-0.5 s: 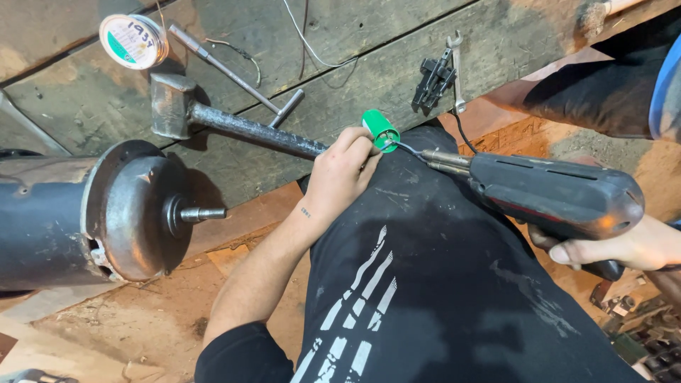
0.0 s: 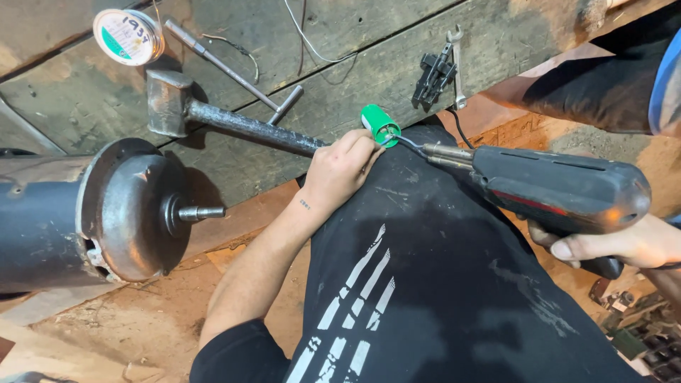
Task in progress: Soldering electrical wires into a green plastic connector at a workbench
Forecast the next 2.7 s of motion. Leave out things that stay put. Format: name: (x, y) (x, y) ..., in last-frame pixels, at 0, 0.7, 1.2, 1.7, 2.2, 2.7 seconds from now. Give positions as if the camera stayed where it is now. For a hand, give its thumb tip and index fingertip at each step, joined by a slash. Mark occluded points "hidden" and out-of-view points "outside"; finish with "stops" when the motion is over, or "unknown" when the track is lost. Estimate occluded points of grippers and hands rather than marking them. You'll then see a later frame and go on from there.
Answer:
dark gray soldering gun: (564, 196) (584, 202) (563, 160) (542, 120) (550, 90) (500, 75)
green cylindrical plastic connector: (380, 126) (380, 126) (380, 126) (389, 122) (358, 115) (407, 124)
left hand: (378, 150)/(374, 151) (360, 145)/(355, 144) (307, 68)/outside (390, 142)/(389, 113) (366, 134)/(350, 111) (419, 152)/(401, 111)

